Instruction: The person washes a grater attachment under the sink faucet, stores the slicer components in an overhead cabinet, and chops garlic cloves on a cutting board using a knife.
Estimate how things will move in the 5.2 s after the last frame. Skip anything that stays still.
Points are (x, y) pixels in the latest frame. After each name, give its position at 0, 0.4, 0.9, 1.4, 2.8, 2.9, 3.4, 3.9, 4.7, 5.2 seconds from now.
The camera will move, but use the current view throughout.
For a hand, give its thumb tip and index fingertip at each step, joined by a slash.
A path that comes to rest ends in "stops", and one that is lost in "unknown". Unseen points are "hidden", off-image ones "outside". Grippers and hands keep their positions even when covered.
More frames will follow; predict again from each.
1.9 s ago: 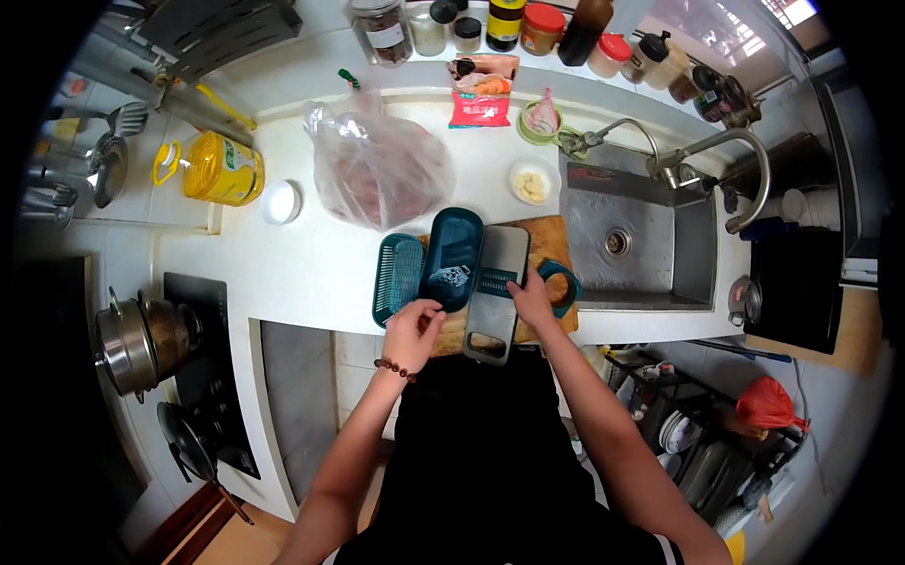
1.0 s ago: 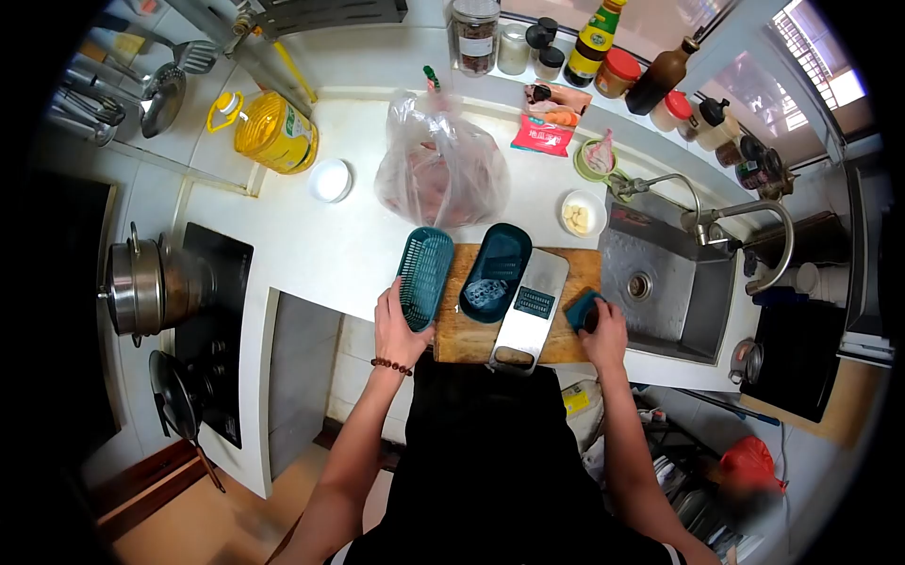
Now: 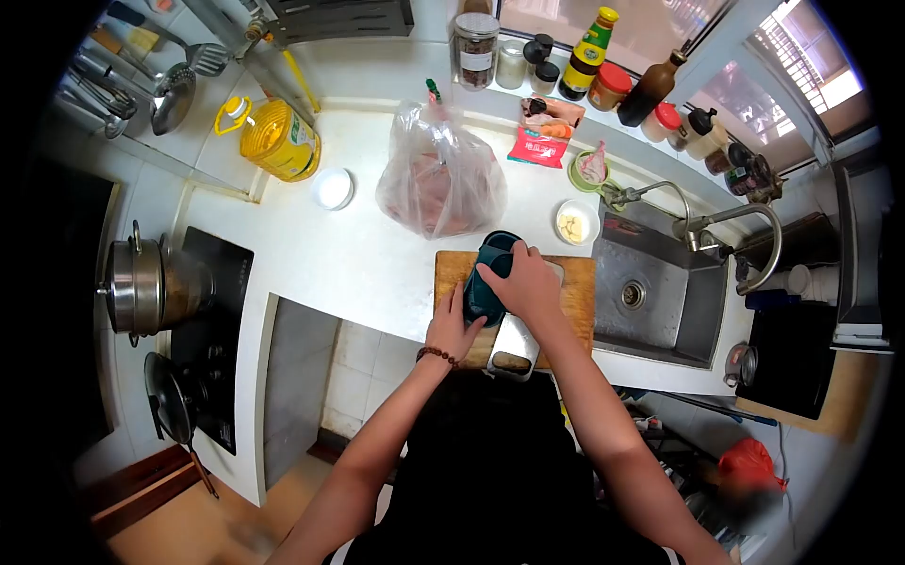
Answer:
teal drain basket: (488, 280) (487, 280) (499, 273) (579, 310) (689, 561) outside outside hidden hidden hidden
dark teal slicer container: (486, 287) (487, 285) (495, 281) (564, 316) (678, 554) outside outside hidden hidden hidden
teal slicer hand guard: (495, 263) (500, 264) (484, 276) (558, 301) (697, 549) (693, 560) outside hidden hidden hidden
left hand: (488, 319)/(455, 283) (486, 319)/(456, 282) (489, 307)/(477, 280) (542, 349)/(538, 297) (673, 560)/(686, 548) outside/(684, 558) outside unknown
right hand: (485, 269)/(520, 251) (491, 258)/(516, 264) (508, 285)/(521, 269) (597, 333)/(613, 308) unknown

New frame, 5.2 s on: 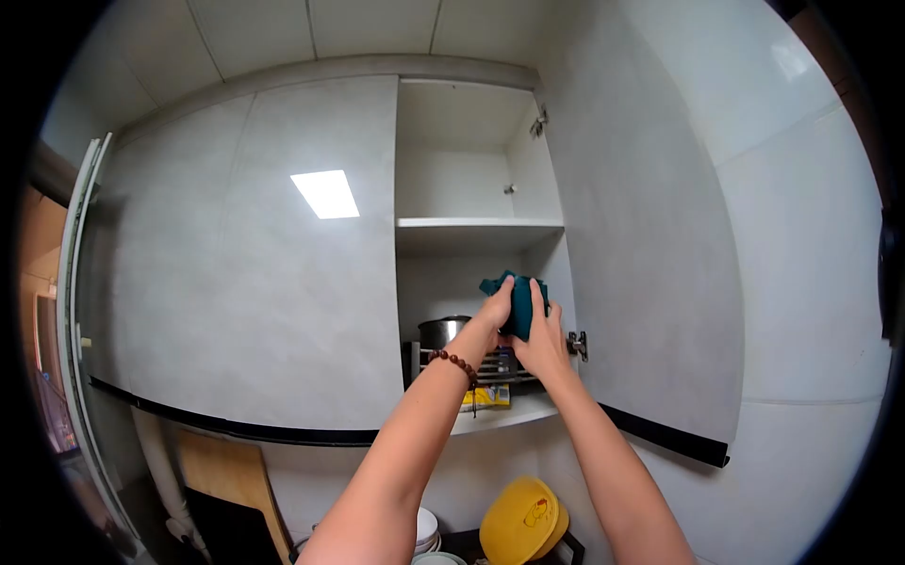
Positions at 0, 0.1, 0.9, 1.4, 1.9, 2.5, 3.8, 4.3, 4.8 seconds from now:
teal drain basket: (525, 294) (526, 297) (527, 315) (526, 325) (526, 325) hidden hidden hidden hidden
dark teal slicer container: (523, 308) (525, 310) (527, 329) (528, 343) (528, 343) hidden hidden hidden hidden
teal slicer hand guard: (501, 285) (503, 288) (517, 310) (518, 316) (518, 316) hidden hidden hidden hidden
grey cabinet door: (639, 233) (639, 233) (639, 233) (654, 288) (643, 344) hidden hidden hidden hidden
left hand: (512, 276)/(518, 297) (513, 279)/(519, 301) (515, 331)/(505, 329) (600, 430)/(597, 406) (579, 544)/(574, 513) unknown
right hand: (518, 338)/(537, 280) (519, 338)/(538, 282) (531, 351)/(542, 334) (648, 471)/(681, 425) (721, 485)/(737, 446) unknown

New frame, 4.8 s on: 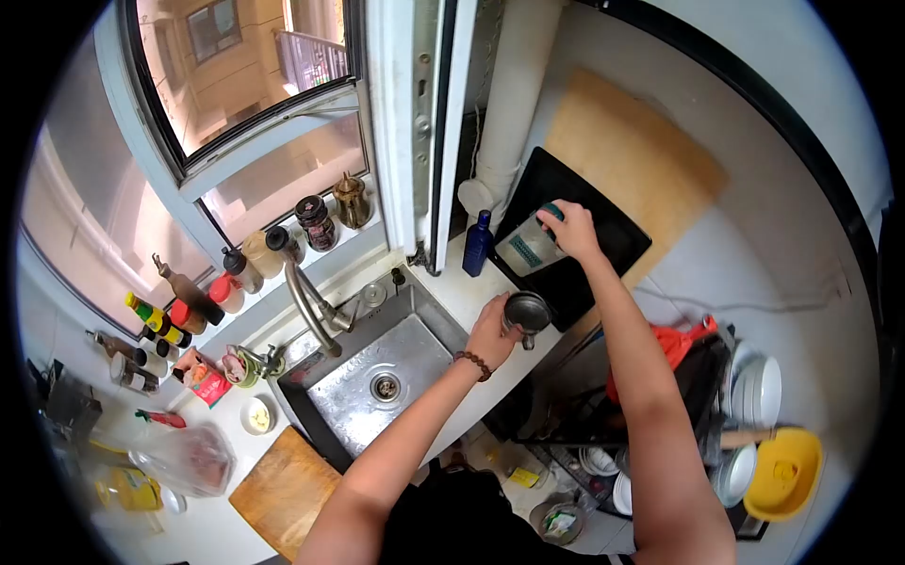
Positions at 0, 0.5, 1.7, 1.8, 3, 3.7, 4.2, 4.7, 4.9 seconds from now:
black-handled kitchen knife: hidden hidden hidden hidden hidden (183, 480) (306, 484) (316, 481) (302, 483)
small white garlic bowl: (259, 415) (259, 415) (259, 415) (259, 415) (259, 415) (259, 415) (259, 414) (256, 423) (250, 452)
peeled garlic cloves: (260, 418) (260, 418) (260, 418) (260, 418) (260, 418) (260, 418) (263, 417) (257, 423) (261, 439)
left hand: (517, 326)/(504, 293) (531, 286)/(518, 259) (343, 434)/(335, 424) (317, 451)/(310, 440) unknown
right hand: (542, 214)/(547, 218) (529, 228)/(535, 230) (338, 441)/(328, 432) (310, 456)/(300, 447) unknown

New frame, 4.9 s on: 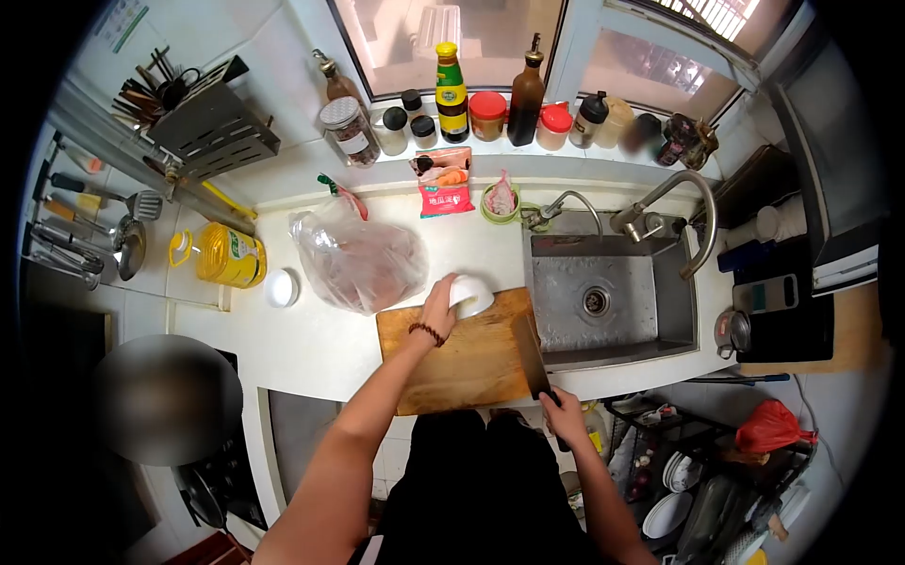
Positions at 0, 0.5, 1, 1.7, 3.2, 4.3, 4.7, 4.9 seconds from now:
black-handled kitchen knife: (534, 363) (501, 358) (524, 357) (523, 351) (525, 351) (502, 347) stops
small white garlic bowl: (471, 295) (457, 314) (455, 310) (454, 269) stops
peeled garlic cloves: (476, 283) (463, 333) (459, 334) (451, 329) stops
left hand: (452, 301)/(455, 274) (432, 326)/(443, 297) (433, 324)/(447, 292) (435, 274)/(430, 256) (498, 391)/(501, 384) (457, 267)/(455, 264) stops
right hand: (542, 394)/(543, 401) (507, 390)/(504, 392) (526, 391)/(526, 403) (526, 387)/(524, 393) (532, 383)/(527, 381) (506, 383)/(504, 385) stops

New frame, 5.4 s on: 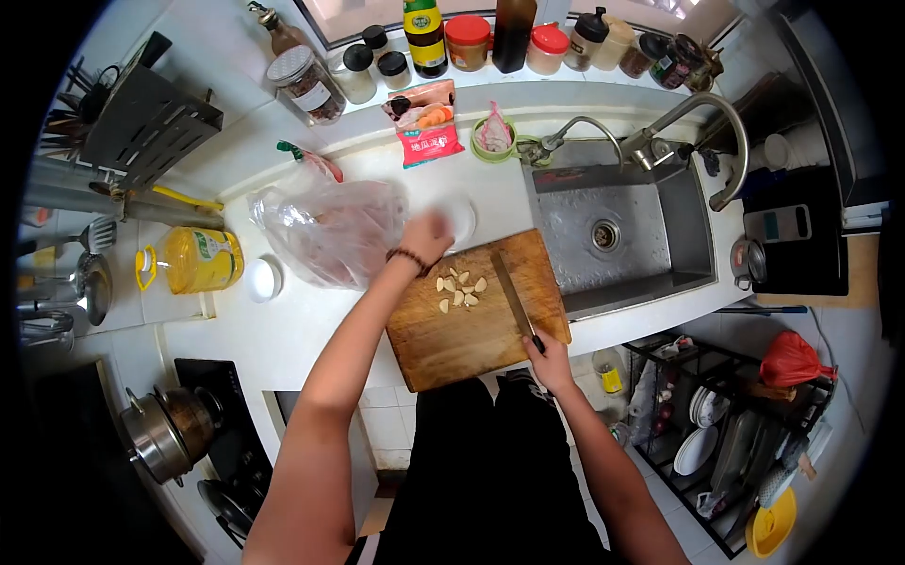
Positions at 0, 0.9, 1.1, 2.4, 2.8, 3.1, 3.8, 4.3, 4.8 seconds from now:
black-handled kitchen knife: (513, 298) (482, 299) (479, 293) (471, 297) (462, 297) (460, 298) (470, 297) (460, 295) (460, 290)
peeled garlic cloves: (460, 290) (462, 295) (464, 297) (464, 307) stops
left hand: (447, 237)/(441, 228) (447, 294)/(438, 276) (450, 289)/(448, 274) (464, 321)/(454, 292) (455, 317)/(448, 306) (455, 313)/(450, 304) stops
right hand: (526, 340)/(527, 328) (501, 336)/(500, 318) (500, 331)/(500, 313) (491, 335)/(496, 334) (480, 338)/(488, 341) (479, 340)/(485, 342) (487, 339)/(492, 340) (477, 340)/(479, 332) (478, 328)/(479, 323)

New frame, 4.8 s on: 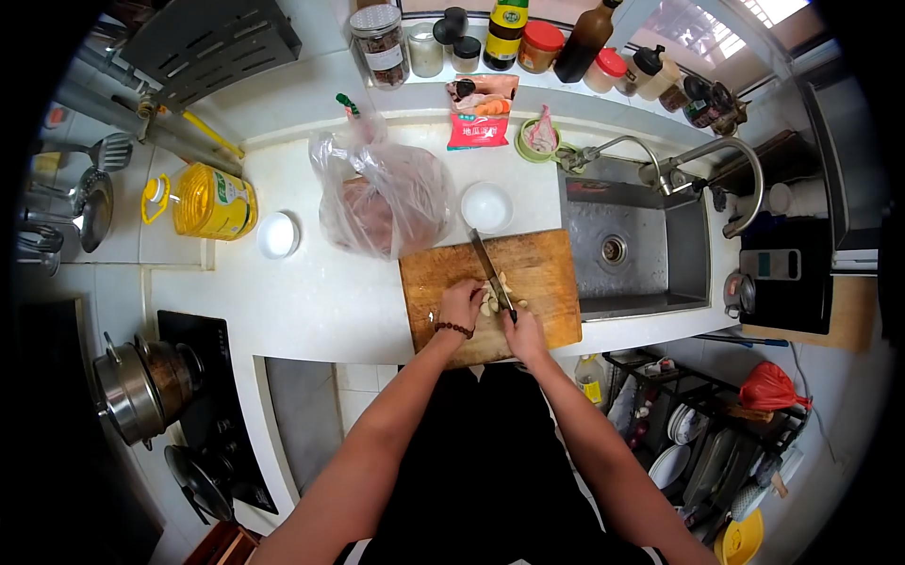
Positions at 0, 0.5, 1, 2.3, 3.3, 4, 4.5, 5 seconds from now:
black-handled kitchen knife: (492, 274) (492, 273) (487, 269) (479, 307) (493, 304) stops
left hand: (483, 290)/(479, 285) (483, 291)/(479, 286) (482, 291)/(480, 287) (461, 316)/(461, 290) (464, 312)/(468, 302) (464, 318)/(469, 308) (464, 329)/(470, 317) (463, 328)/(467, 319)
right hand: (506, 313)/(505, 309) (506, 316)/(507, 314) (502, 311)/(502, 308) (524, 330)/(518, 314) (527, 316)/(520, 305) stops

